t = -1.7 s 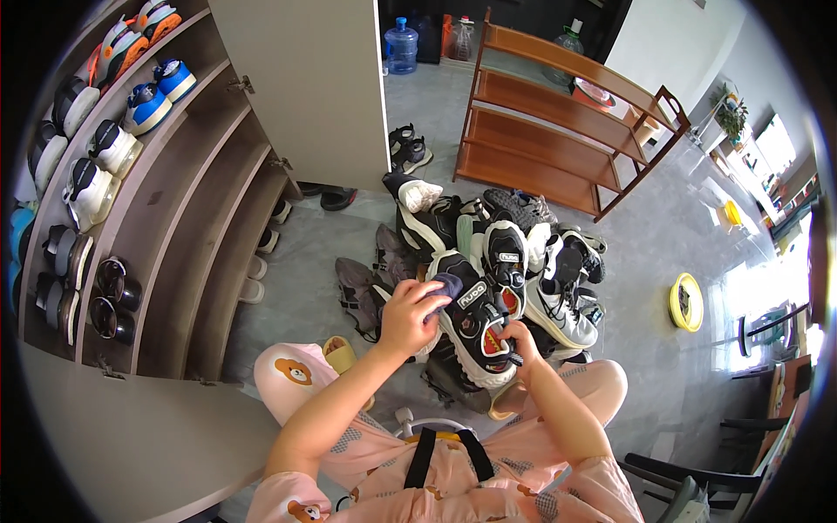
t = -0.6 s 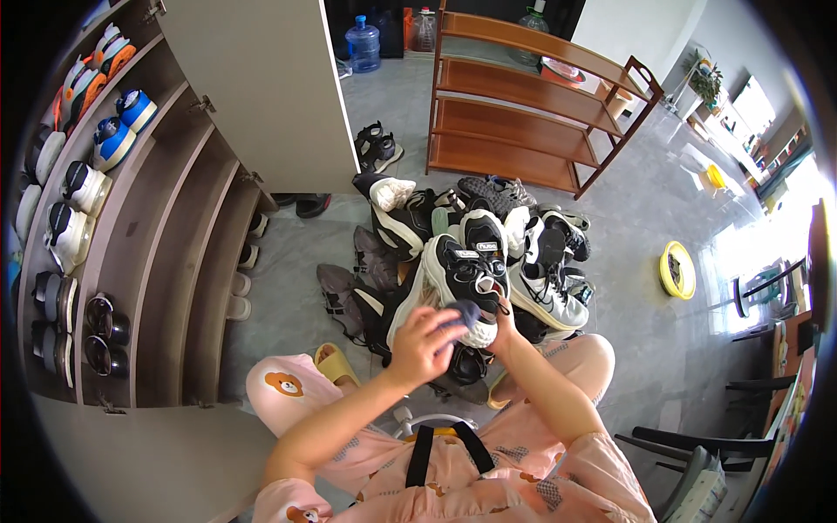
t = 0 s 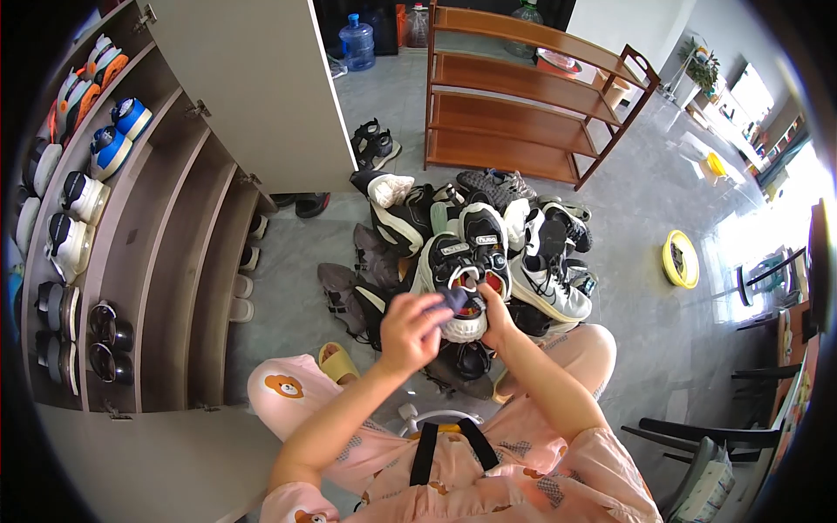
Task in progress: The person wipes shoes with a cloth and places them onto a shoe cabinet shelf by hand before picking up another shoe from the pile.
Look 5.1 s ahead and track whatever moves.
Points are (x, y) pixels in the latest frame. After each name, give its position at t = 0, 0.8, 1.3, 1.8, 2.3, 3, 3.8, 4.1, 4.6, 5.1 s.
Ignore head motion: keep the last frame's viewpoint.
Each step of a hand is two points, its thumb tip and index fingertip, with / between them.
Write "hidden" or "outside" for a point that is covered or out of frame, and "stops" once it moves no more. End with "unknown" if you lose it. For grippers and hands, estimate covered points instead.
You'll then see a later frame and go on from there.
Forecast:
purple-blue cloth: (451, 302) (458, 306) (419, 279) (404, 266) (383, 259) (435, 292) (398, 269) (428, 288) (425, 277) (401, 263)
black and white sneaker with red insole: (454, 280) (437, 268) (434, 298) (435, 308) (429, 314) (443, 327) (430, 302) (440, 314) (440, 307) (433, 304)
left hand: (437, 326)/(448, 313) (450, 334)/(464, 313) (417, 310)/(426, 289) (398, 293)/(405, 272) (383, 286)/(391, 265) (426, 315)/(439, 304) (396, 292)/(400, 270) (416, 313)/(428, 293) (409, 296)/(420, 287) (389, 284)/(398, 273)
right hand: (479, 280)/(457, 285) (465, 283)/(447, 293) (450, 307)/(446, 283) (457, 326)/(450, 293) (463, 329)/(453, 297) (463, 331)/(451, 302) (476, 313)/(454, 290) (458, 330)/(458, 297) stops

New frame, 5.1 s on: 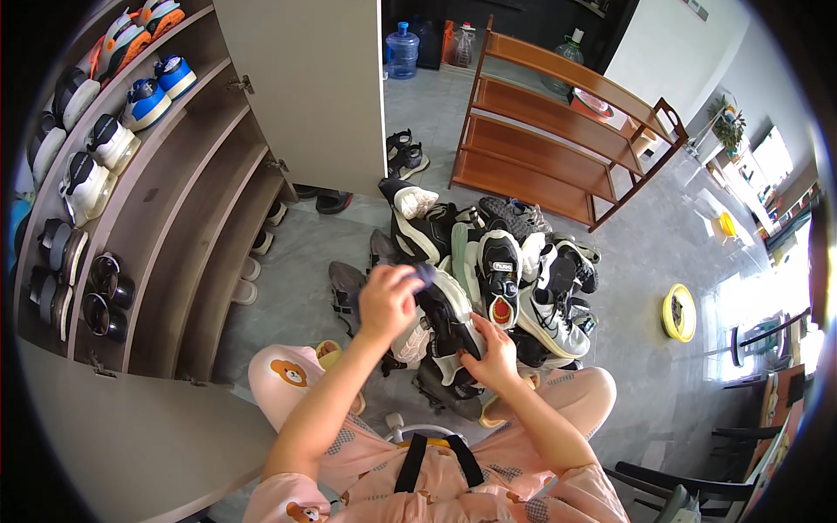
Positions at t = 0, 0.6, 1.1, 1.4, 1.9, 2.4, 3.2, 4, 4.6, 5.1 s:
purple-blue cloth: (421, 275) (418, 273) (413, 281) (453, 316) (424, 308) (400, 316) (412, 323) (460, 274) (486, 298) (466, 282)
black and white sneaker with red insole: (447, 319) (453, 334) (453, 346) (480, 320) (473, 296) (450, 302) (456, 316) stops
black and white sneaker with red insole: (500, 275) (500, 275) (500, 275) (500, 275) (500, 275) (500, 275) (505, 273) (488, 307) (475, 282) (473, 295)
left hand: (406, 293)/(417, 284) (405, 297)/(418, 285) (403, 303)/(417, 290) (433, 332)/(449, 320) (410, 317)/(421, 303) (395, 305)/(404, 290) (407, 315)/(417, 299) (446, 303)/(466, 281) (458, 310)/(481, 294) (444, 301)/(465, 288)
right hand: (465, 353)/(474, 313) (477, 352)/(472, 324) (483, 349)/(471, 326) (495, 333)/(484, 321) (477, 317)/(472, 306) (459, 326)/(464, 314) (502, 304)/(515, 300) (486, 332)/(494, 300) (485, 332)/(491, 295) (492, 334)/(490, 298)

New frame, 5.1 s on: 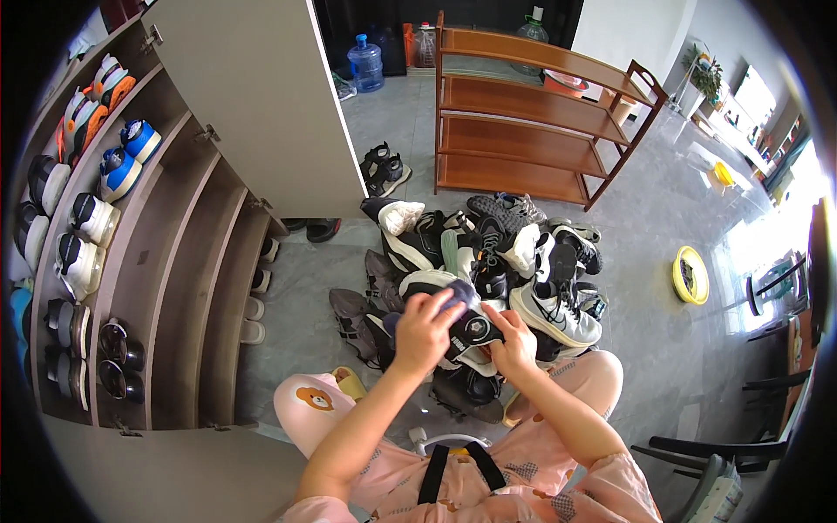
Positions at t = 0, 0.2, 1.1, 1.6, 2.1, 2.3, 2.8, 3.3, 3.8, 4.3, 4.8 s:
purple-blue cloth: (458, 295) (417, 278) (400, 277) (441, 295) (418, 288) (450, 313) (465, 310) (470, 327) (488, 340) (484, 341) (460, 323)
black and white sneaker with red insole: (456, 318) (455, 319) (464, 317) (469, 327) (465, 329) (471, 321) (469, 297) (453, 303) (453, 305) (476, 294) (470, 305)
left hand: (439, 318)/(457, 302) (408, 307)/(424, 288) (392, 301)/(404, 279) (430, 326)/(444, 306) (417, 321)/(430, 296) (447, 344)/(463, 325) (457, 339)/(473, 319) (463, 351)/(481, 338) (469, 359)/(487, 349) (466, 363)/(484, 352) (443, 342)/(458, 327)
right hand: (495, 341)/(487, 305) (502, 339)/(490, 304) (507, 335)/(496, 306) (500, 335)/(499, 319) (499, 335)/(486, 336) (504, 329)/(489, 333) (498, 321)/(487, 316) (491, 326)/(485, 311) (490, 325)/(482, 315) (502, 310)/(489, 314) (497, 320)/(482, 323)

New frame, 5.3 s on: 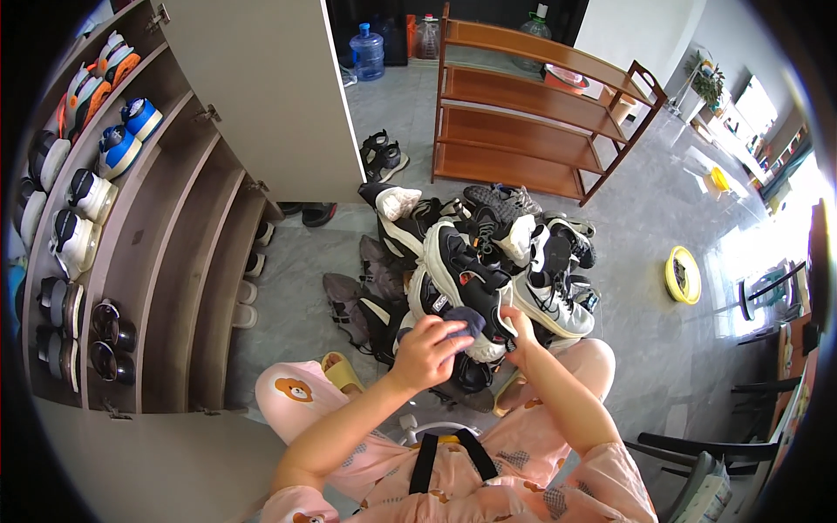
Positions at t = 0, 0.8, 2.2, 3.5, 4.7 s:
purple-blue cloth: (464, 322) (466, 322) (423, 280) (402, 275) (435, 298)
black and white sneaker with red insole: (467, 284) (443, 289) (448, 320) (458, 313) (454, 310)
left hand: (450, 348)/(468, 337) (450, 343)/(469, 331) (406, 306)/(420, 291) (398, 297)/(409, 278) (425, 317)/(440, 300)
right hand: (496, 307)/(481, 307) (477, 311)/(469, 302) (484, 336)/(476, 300) (491, 320)/(485, 313) (490, 322)/(483, 300)

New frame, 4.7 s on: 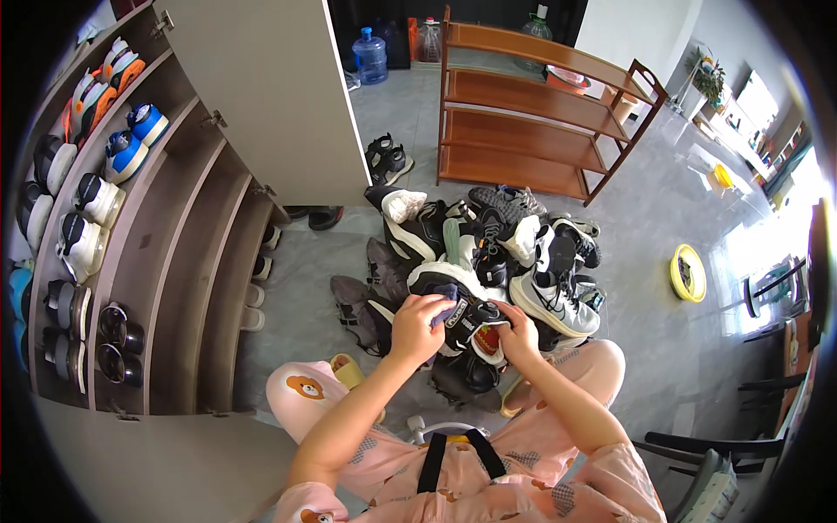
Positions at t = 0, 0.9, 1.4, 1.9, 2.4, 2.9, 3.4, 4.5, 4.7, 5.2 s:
purple-blue cloth: (443, 298) (443, 320) (459, 283) (463, 292) (462, 296) (469, 303) (479, 307) (472, 318) (478, 329) (469, 314)
black and white sneaker with red insole: (463, 310) (472, 291) (484, 299) (471, 310) (465, 297) (465, 281) (480, 275) (490, 279) (492, 280) (467, 301)
left hand: (434, 317)/(449, 300) (440, 313)/(444, 293) (442, 308)/(454, 290) (451, 319)/(468, 302) (452, 324)/(468, 306) (458, 332)/(474, 314) (471, 342)/(489, 325) (463, 344)/(479, 334) (466, 354)/(484, 346) (454, 338)/(474, 329)
right hand: (498, 322)/(491, 300) (504, 284)/(484, 272) (489, 315)/(501, 277) (483, 316)/(481, 284) (481, 313)/(476, 283) (484, 303)/(478, 275) (510, 283)/(498, 264) (527, 282)/(502, 274) (521, 290)/(509, 267) (491, 324)/(480, 289)

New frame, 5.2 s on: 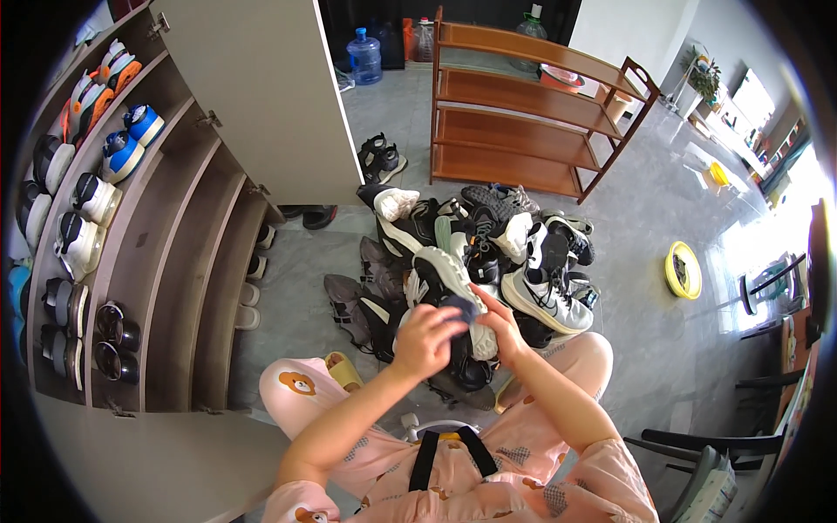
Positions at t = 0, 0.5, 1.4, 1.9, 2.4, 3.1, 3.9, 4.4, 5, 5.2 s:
purple-blue cloth: (458, 310) (437, 283) (404, 289) (432, 292) (443, 293) (447, 297) (451, 292) (432, 281) (403, 272) (431, 287)
black and white sneaker with red insole: (456, 297) (458, 317) (463, 295) (467, 291) (451, 315) (449, 318) (452, 325) (450, 324) (449, 324) (457, 313)
left hand: (443, 334)/(462, 325) (424, 310)/(440, 296) (407, 295)/(402, 269) (422, 311)/(431, 286) (434, 320)/(452, 305) (436, 323)/(452, 307) (437, 313)/(452, 299) (421, 305)/(437, 290) (399, 300)/(411, 279) (417, 312)/(434, 294)
right hand: (480, 320)/(469, 285) (480, 329)/(462, 295) (503, 310)/(484, 287) (471, 326)/(493, 291) (462, 340)/(478, 301) (466, 336)/(478, 297) (468, 337)/(477, 300) (472, 338)/(473, 301) (474, 342)/(464, 316) (479, 335)/(467, 315)

